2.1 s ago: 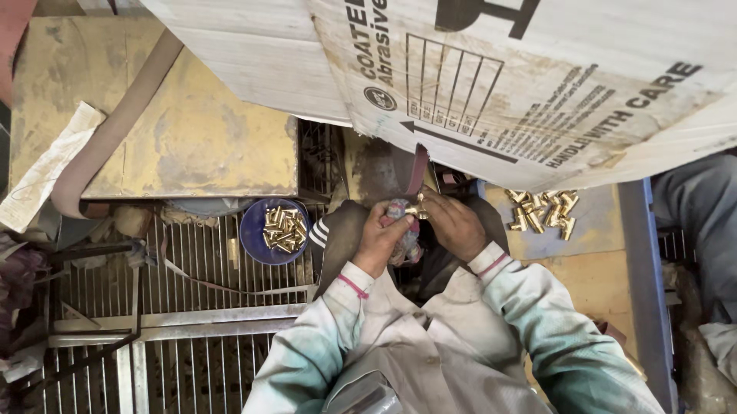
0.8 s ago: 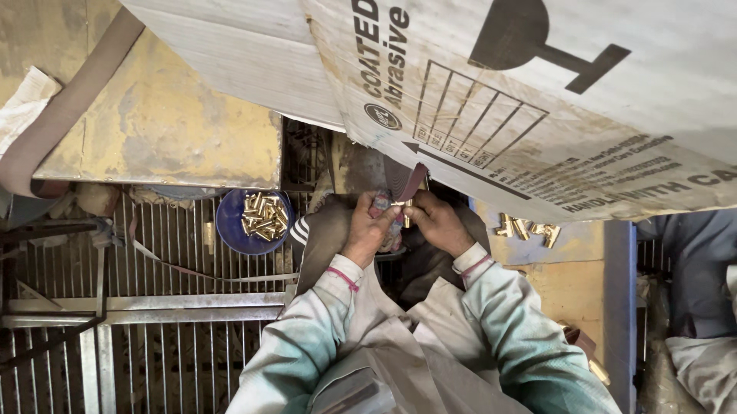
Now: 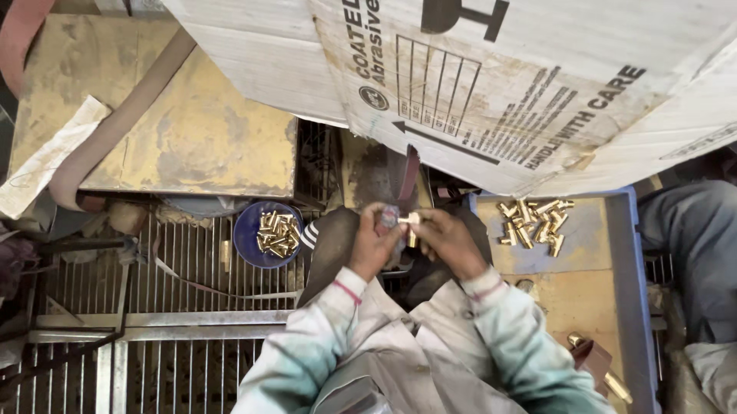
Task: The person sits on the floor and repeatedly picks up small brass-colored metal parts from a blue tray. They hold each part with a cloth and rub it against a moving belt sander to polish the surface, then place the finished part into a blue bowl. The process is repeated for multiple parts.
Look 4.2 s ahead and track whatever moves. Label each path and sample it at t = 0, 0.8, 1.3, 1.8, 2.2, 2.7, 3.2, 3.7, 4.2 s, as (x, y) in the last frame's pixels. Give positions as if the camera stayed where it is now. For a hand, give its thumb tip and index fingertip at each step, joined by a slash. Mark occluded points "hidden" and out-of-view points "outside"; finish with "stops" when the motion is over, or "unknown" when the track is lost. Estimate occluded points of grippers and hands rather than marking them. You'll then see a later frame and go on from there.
blue and pink cloth rag: (389, 223) (387, 261) (390, 239) (389, 220) (387, 222) (385, 222) (384, 217) (375, 247) (328, 288)
brass tee fitting: (411, 224) (414, 265) (411, 235) (408, 211) (409, 209) (402, 212) (403, 208) (405, 247) (335, 264)
left hand: (404, 222)/(390, 202) (405, 263)/(401, 245) (397, 236)/(390, 217) (399, 213)/(391, 203) (397, 214)/(389, 203) (397, 213)/(389, 203) (394, 210)/(388, 202) (376, 247)/(373, 217) (327, 276)/(333, 261)
right hand: (416, 223)/(412, 218) (426, 253)/(408, 253) (419, 238)/(414, 221) (418, 216)/(412, 199) (411, 217)/(412, 203) (407, 210)/(408, 194) (407, 197)/(402, 205) (411, 259)/(423, 249) (378, 281)/(376, 256)

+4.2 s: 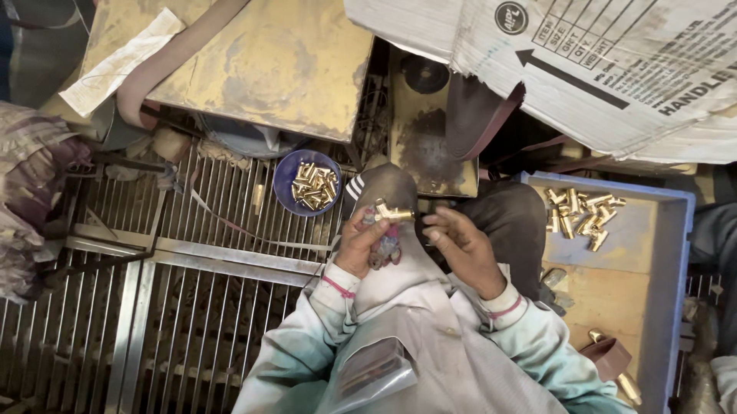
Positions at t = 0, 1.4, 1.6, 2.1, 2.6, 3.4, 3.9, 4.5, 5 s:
blue and pink cloth rag: (381, 237) (333, 233) (351, 220) (377, 193) (372, 211) (369, 207) (416, 229) (433, 222) (441, 203)
brass tee fitting: hidden hidden hidden hidden hidden hidden (530, 234) (464, 224) (465, 193)
thin metal rod: (421, 216) (430, 237) (456, 232) hidden hidden hidden hidden hidden hidden
left hand: (385, 224)/(389, 212) (320, 213)/(325, 213) (363, 212)/(357, 201) (391, 193)/(381, 184) (389, 224)/(372, 193) (379, 210)/(371, 196) (428, 239)/(426, 222) (446, 231)/(442, 211) (450, 200)/(441, 186)
right hand: (434, 237)/(435, 213) (436, 244)/(437, 224) (478, 231)/(482, 214) (539, 234)/(550, 227) (534, 208)/(541, 195) (523, 246)/(525, 237) (534, 240)/(531, 225) (469, 231)/(472, 210) (476, 197)/(479, 181)

